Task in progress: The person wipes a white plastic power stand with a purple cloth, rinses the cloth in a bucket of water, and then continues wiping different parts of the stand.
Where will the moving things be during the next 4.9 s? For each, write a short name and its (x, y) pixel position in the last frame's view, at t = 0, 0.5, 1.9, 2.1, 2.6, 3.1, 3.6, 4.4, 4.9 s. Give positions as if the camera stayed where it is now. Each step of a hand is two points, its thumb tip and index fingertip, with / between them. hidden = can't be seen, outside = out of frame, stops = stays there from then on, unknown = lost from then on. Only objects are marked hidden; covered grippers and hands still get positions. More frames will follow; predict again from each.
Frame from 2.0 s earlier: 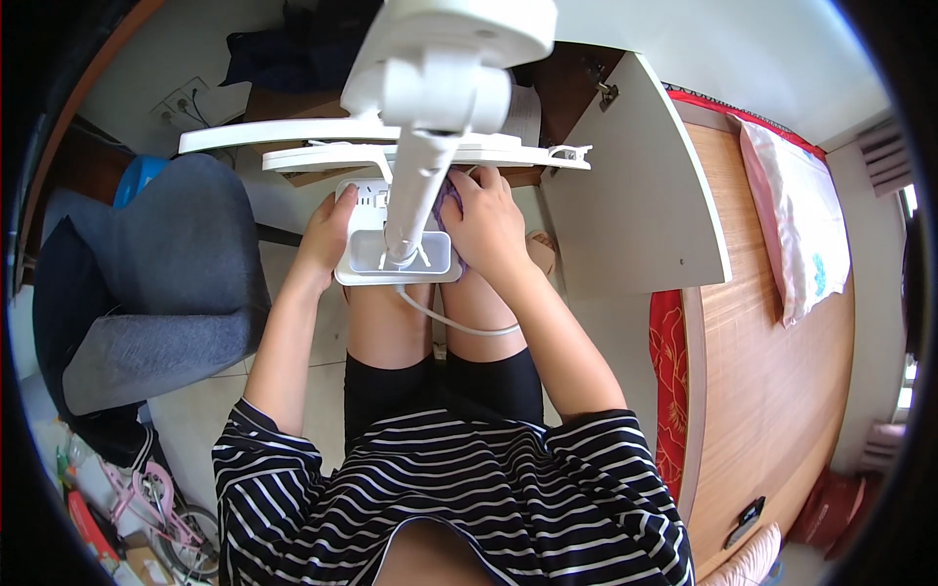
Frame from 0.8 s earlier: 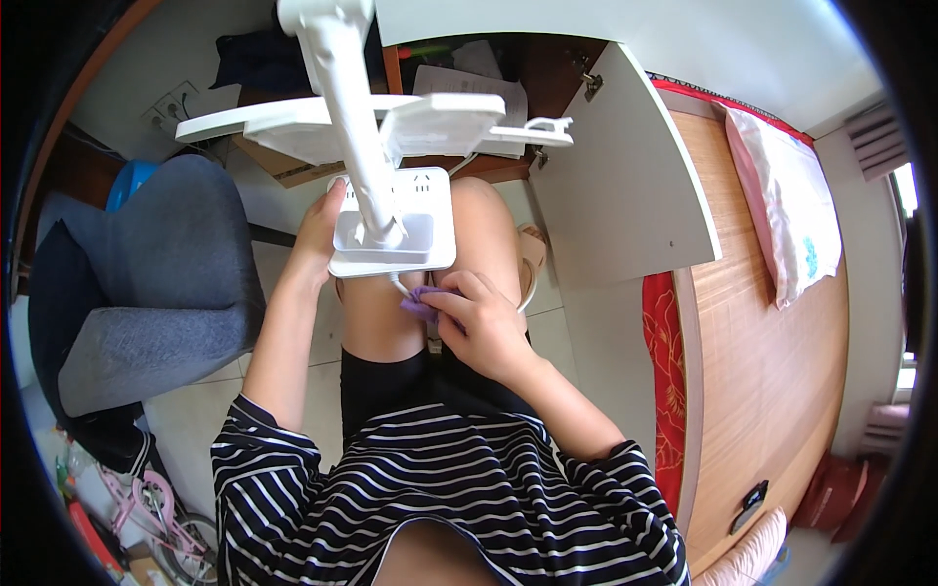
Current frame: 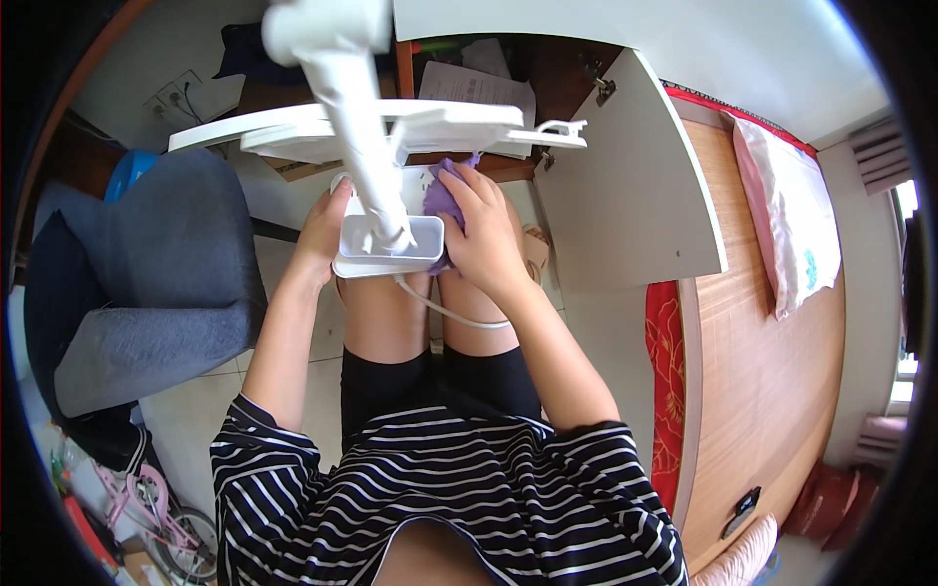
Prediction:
white plastic lamp stand with power sockets: (374, 173) (403, 165) (406, 156) (386, 151) (380, 150) (397, 148) (407, 148) (400, 141) (412, 143)
purple cloth: (444, 202) (455, 232) (460, 203) (461, 233) (459, 286) (422, 267) (407, 271) (418, 346) (396, 271)
left hand: (342, 181)/(359, 191) (345, 177)/(367, 191) (342, 176)/(364, 189) (338, 178)/(364, 189) (334, 182)/(361, 189) (326, 191)/(358, 195) (327, 192)/(352, 198) stops
right hand: (441, 214)/(442, 172) (456, 230)/(439, 210) (451, 189)/(433, 176) (462, 226)/(443, 214) (465, 290)/(456, 268) (437, 262)/(452, 233) (415, 287)/(410, 263) (426, 313)/(408, 288) (399, 283)/(398, 259)

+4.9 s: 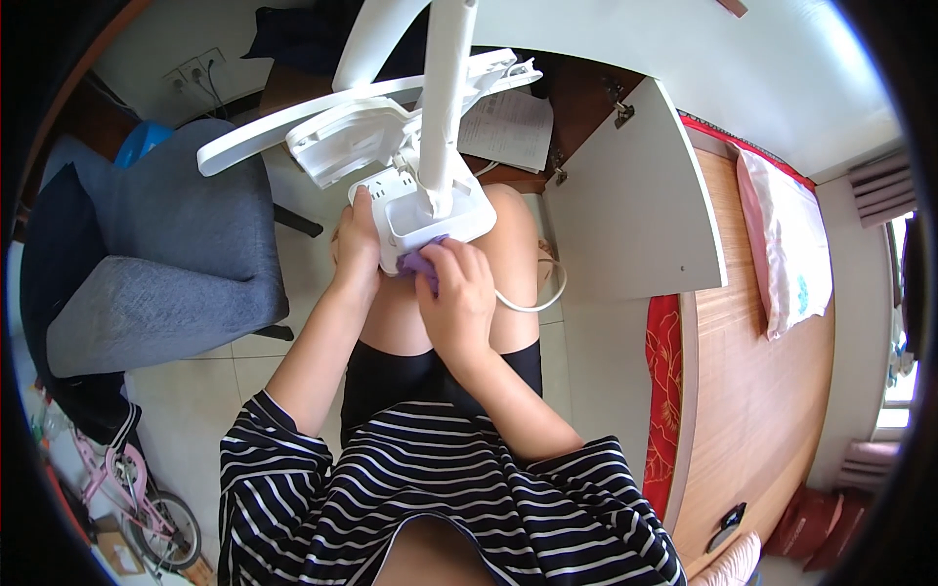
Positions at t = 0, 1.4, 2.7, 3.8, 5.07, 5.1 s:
white plastic lamp stand with power sockets: (438, 144) (429, 183) (498, 128) (479, 130) (511, 151) (511, 151)
purple cloth: (419, 264) (471, 86) (482, 186) (508, 87) (496, 197) (495, 201)
left hand: (351, 189)/(371, 197) (359, 193)/(373, 198) (421, 223)/(410, 171) (460, 186)/(461, 145) (455, 239)/(456, 183) (453, 240)/(454, 188)
right hand: (419, 276)/(422, 252) (470, 79)/(532, 41) (477, 186)/(510, 140) (499, 80)/(566, 8) (470, 209)/(522, 149) (468, 212)/(520, 155)

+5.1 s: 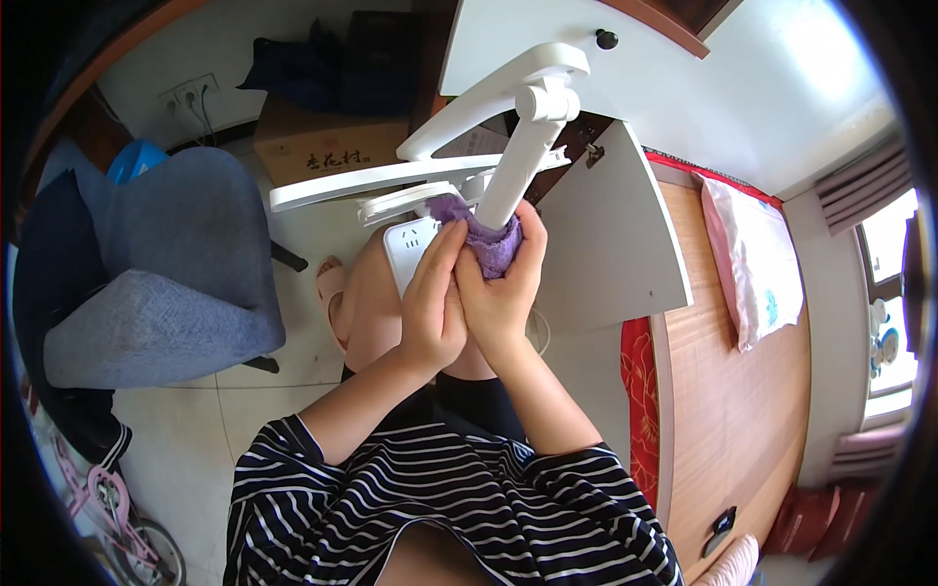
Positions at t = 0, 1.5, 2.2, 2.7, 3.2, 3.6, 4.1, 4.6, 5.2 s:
white plastic lamp stand with power sockets: (501, 198) (509, 214) (501, 188) (516, 194) (504, 182) (510, 185) (498, 213) (497, 224) (487, 221)
purple cloth: (487, 240) (503, 291) (488, 268) (518, 278) (500, 250) (508, 272) (488, 299) (515, 326) (518, 312)
left hand: (451, 274)/(454, 229) (513, 235)/(497, 174) (521, 203)/(499, 155) (525, 209)/(507, 161) (517, 190)/(500, 150) (521, 196)/(504, 151) (515, 177)/(497, 130) (517, 191)/(500, 147) (509, 194)/(492, 143)
right hand: (463, 250)/(509, 201) (493, 290)/(508, 236) (462, 279)/(497, 227) (493, 274)/(495, 230) (465, 256)/(513, 199) (501, 274)/(504, 217) (484, 312)/(504, 269) (516, 323)/(517, 285) (524, 308)/(516, 271)

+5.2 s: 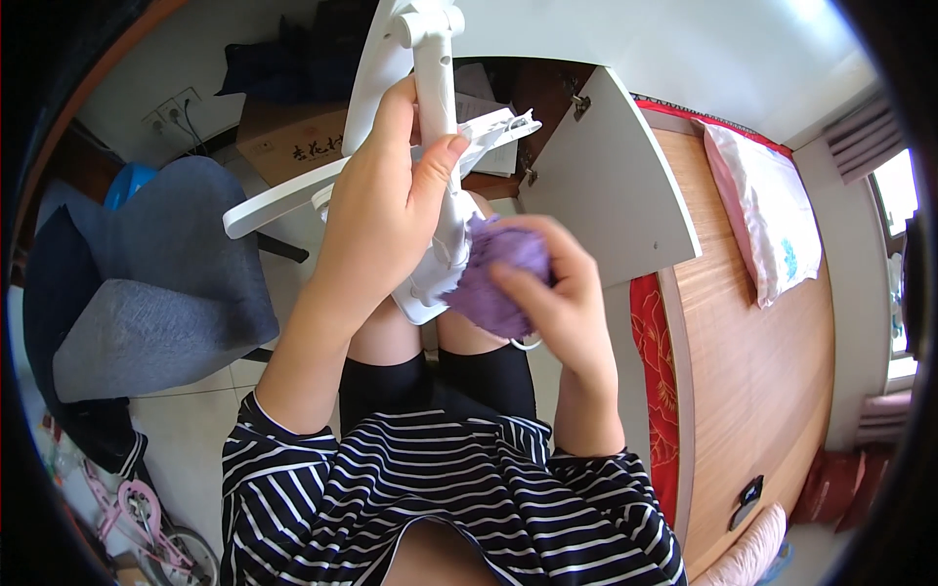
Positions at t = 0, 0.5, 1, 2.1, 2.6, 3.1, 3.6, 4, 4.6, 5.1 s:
white plastic lamp stand with power sockets: (446, 176) (453, 140) (455, 164) (470, 182) (477, 168) (472, 181) (468, 184) (470, 179) (476, 183) (474, 186)
purple cloth: (498, 275) (493, 217) (330, 231) (429, 274) (433, 242) (430, 246) (430, 259) (418, 262) (417, 269) (431, 265)
left hand: (464, 142)/(442, 92) (478, 251)/(456, 170) (296, 253)/(239, 240) (405, 278)/(400, 243) (455, 257)/(427, 219) (443, 269)/(415, 228) (438, 270)/(418, 242) (428, 275)/(408, 240) (425, 268)/(407, 244) (450, 269)/(439, 235)
right hand: (503, 270)/(492, 230) (480, 212)/(482, 162) (457, 217)/(466, 154) (451, 220)/(461, 162) (452, 211)/(461, 176) (446, 227)/(456, 186) (445, 229)/(454, 188) (447, 223)/(453, 183) (448, 229)/(456, 189) (446, 234)/(453, 193)

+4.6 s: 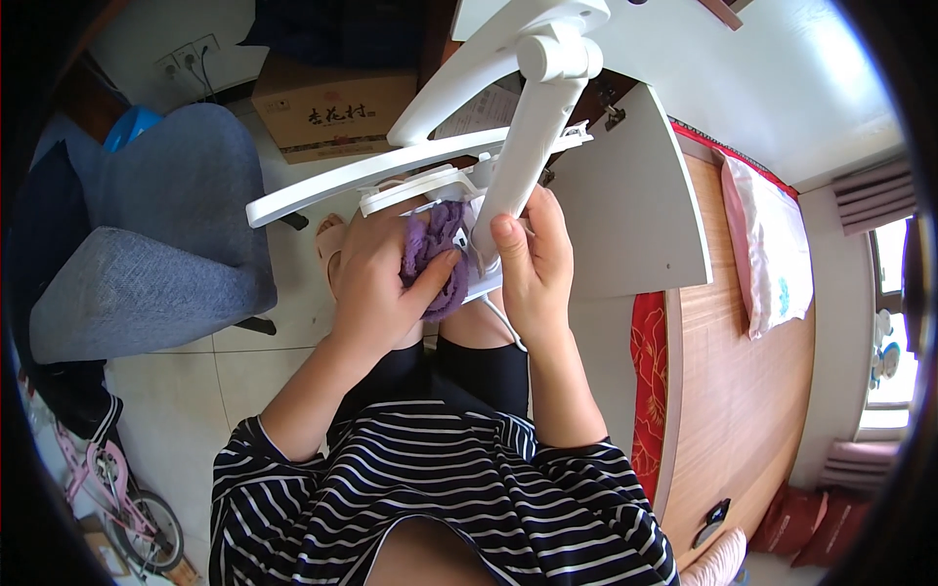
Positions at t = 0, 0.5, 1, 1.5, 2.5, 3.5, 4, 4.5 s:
white plastic lamp stand with power sockets: (514, 176) (512, 179) (517, 176) (507, 169) (510, 174) (504, 168) (501, 166) (494, 171)
purple cloth: (435, 256) (451, 254) (455, 254) (414, 257) (428, 270) (443, 262) (394, 301) (438, 270)
left hand: (444, 257)/(427, 229) (472, 261)/(462, 223) (470, 261)/(455, 232) (422, 254)/(410, 218) (432, 261)/(430, 229) (433, 245)/(432, 217) (386, 269)/(398, 258) (451, 257)/(440, 237)
right hand: (481, 220)/(491, 179) (478, 225)/(487, 182) (483, 221)/(490, 181) (488, 196)/(493, 161) (488, 198)/(489, 165) (483, 197)/(479, 169) (483, 194)/(478, 167) (474, 203)/(473, 176)

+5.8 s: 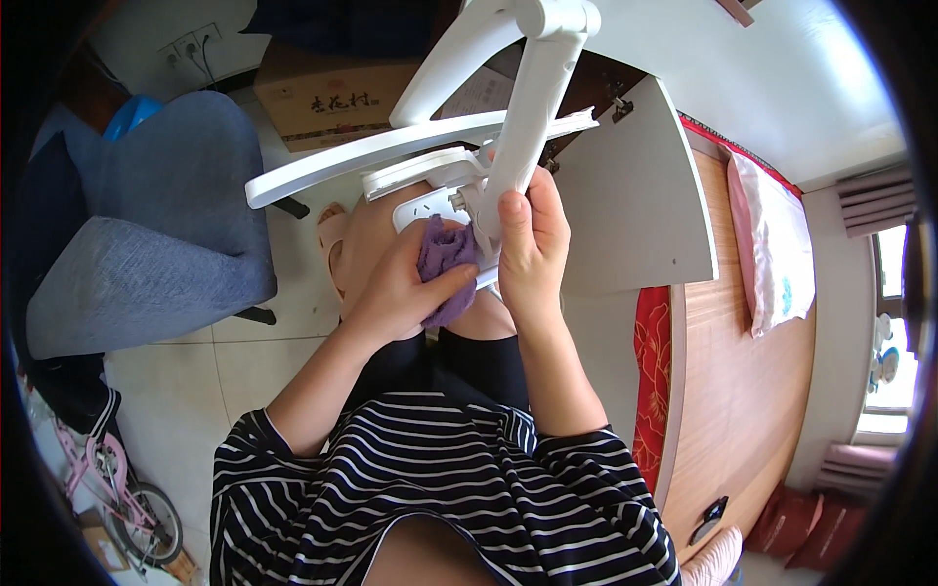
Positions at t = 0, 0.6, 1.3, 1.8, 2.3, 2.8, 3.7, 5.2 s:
purple cloth: (447, 267) (394, 257) (413, 246) (445, 243) (415, 246) (454, 227) (452, 225) (382, 294)
left hand: (457, 258)/(451, 233) (391, 240)/(384, 234) (400, 261)/(404, 246) (422, 258)/(457, 224) (387, 268)/(407, 233) (422, 237)/(446, 209) (425, 225)/(448, 198) (368, 278)/(397, 254)
right hand: (493, 193)/(494, 164) (493, 198)/(496, 166) (492, 197)/(495, 165) (485, 214)/(490, 179) (491, 189)/(494, 164) (490, 190)/(489, 162) (477, 202)/(487, 169) (474, 192)/(495, 157)

